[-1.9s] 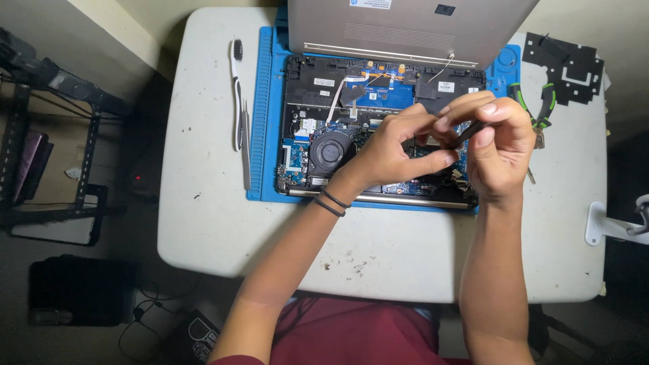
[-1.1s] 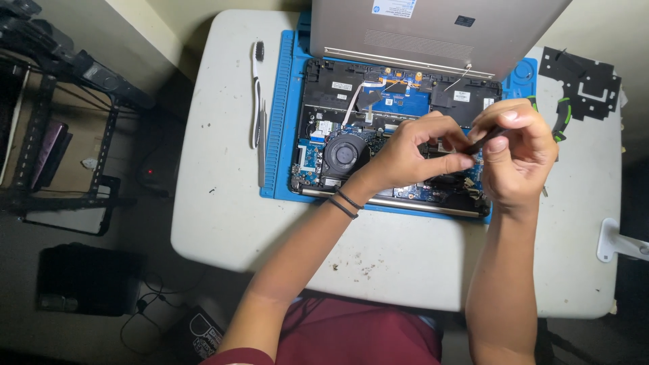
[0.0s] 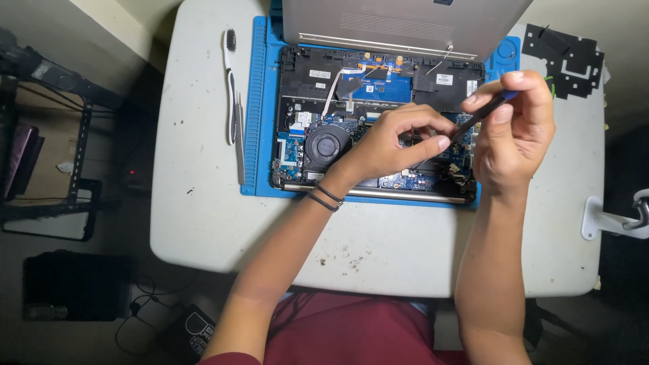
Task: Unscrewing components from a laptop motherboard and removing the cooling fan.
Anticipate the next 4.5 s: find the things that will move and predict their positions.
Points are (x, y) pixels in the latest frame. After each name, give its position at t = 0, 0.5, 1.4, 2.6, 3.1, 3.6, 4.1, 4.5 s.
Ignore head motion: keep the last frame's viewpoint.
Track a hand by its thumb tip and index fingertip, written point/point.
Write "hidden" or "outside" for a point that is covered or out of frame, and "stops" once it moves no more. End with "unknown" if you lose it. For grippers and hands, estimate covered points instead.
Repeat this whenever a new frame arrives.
black precision screwdriver with blue cap: (462, 129) (467, 128) (473, 124) (470, 128) (470, 129) (470, 131) (482, 122) (503, 106)
left hand: (447, 142)/(455, 137) (434, 133)/(446, 132) (409, 158)/(416, 153) (411, 161)/(408, 154) (411, 160)/(407, 155) (412, 163)/(410, 151) (405, 160)/(414, 160) (411, 146)/(409, 145)
right hand: (501, 108)/(507, 81) (479, 108)/(511, 76) (505, 99)/(523, 65) (490, 108)/(515, 86) (507, 109)/(518, 84) (488, 118)/(513, 87) (524, 99)/(546, 72) (554, 88)/(595, 60)

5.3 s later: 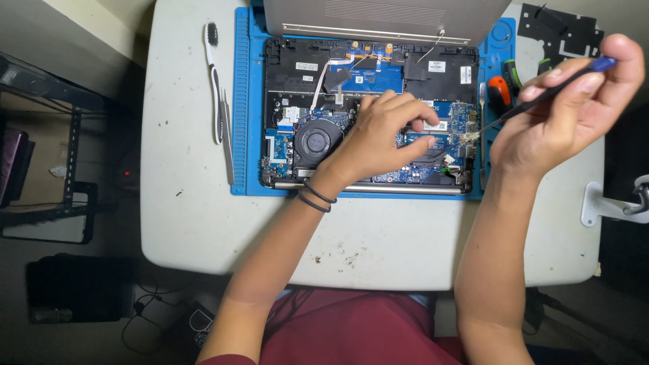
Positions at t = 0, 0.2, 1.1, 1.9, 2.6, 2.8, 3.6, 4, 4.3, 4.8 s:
black precision screwdriver with blue cap: (520, 109) (534, 112) (550, 120) (516, 120) (510, 122) (513, 121) (488, 131) (491, 142) (494, 132) (491, 130)
left hand: (431, 140)/(432, 132) (433, 152)/(434, 154) (424, 155)/(454, 158) (420, 155)/(453, 157) (418, 154)/(452, 157) (419, 154)/(451, 158) (428, 153)/(455, 155) (443, 144)/(480, 145) (467, 148)/(482, 144) (476, 149)/(482, 143)
right hand: (592, 74)/(610, 47) (620, 81)/(639, 49) (637, 98)/(618, 95) (584, 82)/(579, 71) (572, 83)/(565, 76) (575, 85)/(571, 78) (519, 113)/(528, 96) (536, 124)/(551, 123) (530, 117)/(548, 96) (522, 108)/(542, 89)

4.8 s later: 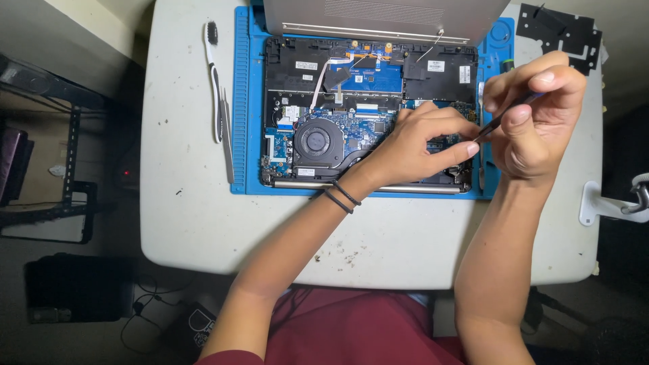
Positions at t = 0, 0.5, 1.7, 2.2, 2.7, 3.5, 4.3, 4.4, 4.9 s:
black precision screwdriver with blue cap: (488, 129) (493, 124) (492, 120) (495, 117) (498, 118) (515, 112) (526, 97) (522, 94) (444, 89)
left hand: (473, 148)/(479, 141) (487, 141)/(478, 134) (465, 134)/(489, 126) (438, 159)/(441, 145) (437, 160)/(439, 144) (443, 161)/(441, 165) (423, 131)/(421, 136) (415, 122)/(416, 127) (386, 112)/(381, 118)
right hand: (518, 106)/(538, 87) (522, 110)/(529, 95) (529, 97)/(538, 75) (523, 90)/(546, 64) (545, 86)/(554, 67) (569, 74)/(598, 54) (609, 65)/(633, 51) (604, 66)/(631, 49) (499, 66)/(517, 58)

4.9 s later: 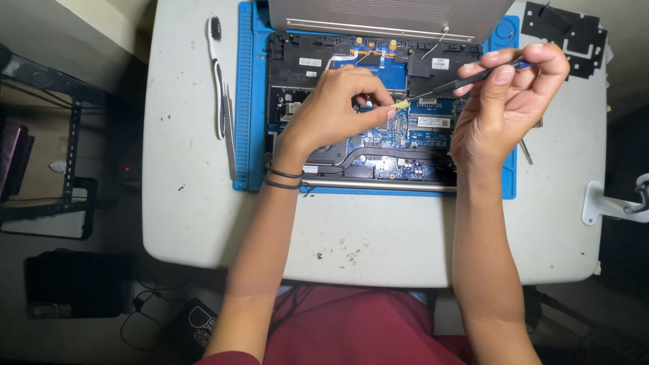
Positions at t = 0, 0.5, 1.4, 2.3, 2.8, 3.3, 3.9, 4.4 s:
black precision screwdriver with blue cap: (451, 86) (433, 86) (391, 93) (397, 103) (387, 102) stops
left hand: (392, 109)/(387, 115) (384, 99)/(377, 107) (344, 89)/(345, 98) (294, 112)/(302, 117) (306, 106)/(309, 111) (297, 98)/(305, 99) stops
right hand: (508, 63)/(526, 55) (482, 67)/(502, 66) (399, 97)/(391, 93) (416, 104)/(413, 100) (322, 113)/(325, 105) (312, 108)/(314, 104) stops

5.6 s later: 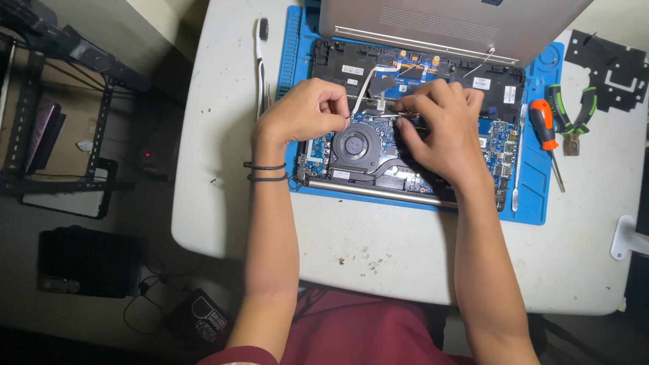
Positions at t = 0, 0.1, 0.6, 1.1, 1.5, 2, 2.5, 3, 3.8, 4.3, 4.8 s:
black precision screwdriver with blue cap: (424, 115) (426, 115) (432, 117) (446, 105) (445, 94) (399, 129) (395, 134) (394, 136) (375, 126) (371, 122) (375, 121)
left hand: (344, 124)/(347, 125) (343, 123)/(347, 125) (354, 115)/(348, 112) (393, 117)/(393, 123) (386, 116)/(382, 121) (369, 112)/(384, 113) (368, 118)/(384, 122) (370, 126)/(386, 133) (368, 134)/(368, 137) (373, 138)/(358, 123) (371, 116)/(386, 126)
right hand: (399, 121)/(399, 110) (411, 122)/(410, 108) (427, 118)/(432, 115) (425, 100)/(433, 107) (485, 74)/(505, 72) (423, 120)/(431, 108) (422, 126)/(426, 115) (420, 127)/(424, 116) (367, 124)/(383, 96) (378, 137)/(382, 88) (387, 110)/(400, 78)

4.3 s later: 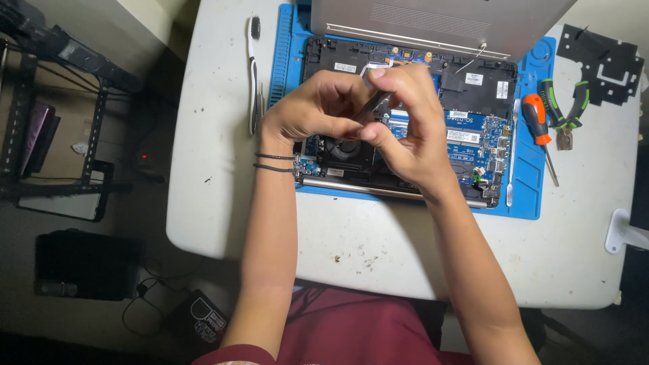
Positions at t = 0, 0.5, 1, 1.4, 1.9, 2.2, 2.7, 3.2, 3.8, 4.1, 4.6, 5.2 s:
black precision screwdriver with blue cap: (363, 116) (367, 115) (372, 111) (373, 113) (374, 112) (410, 100) (489, 84) (488, 84) (468, 89) (472, 81) (447, 96) (453, 110)
left hand: (365, 132)/(351, 117) (363, 110)/(379, 121) (374, 123)/(361, 112) (378, 127)/(365, 111) (370, 114)/(381, 120) (371, 110)/(388, 111) (394, 128)/(396, 115) (388, 106)/(389, 108) (424, 117)/(421, 114) (385, 89)/(395, 93) (363, 111)/(364, 128) (369, 113)/(375, 127)
right hand: (369, 131)/(373, 81) (379, 103)/(391, 71) (388, 111)/(394, 68) (385, 107)/(396, 66) (398, 95)/(402, 64) (440, 82)/(464, 46) (544, 67)/(582, 40) (547, 68)/(584, 41) (509, 70)/(538, 38) (521, 67)/(546, 53) (487, 89)/(503, 82) (466, 116)/(456, 107)

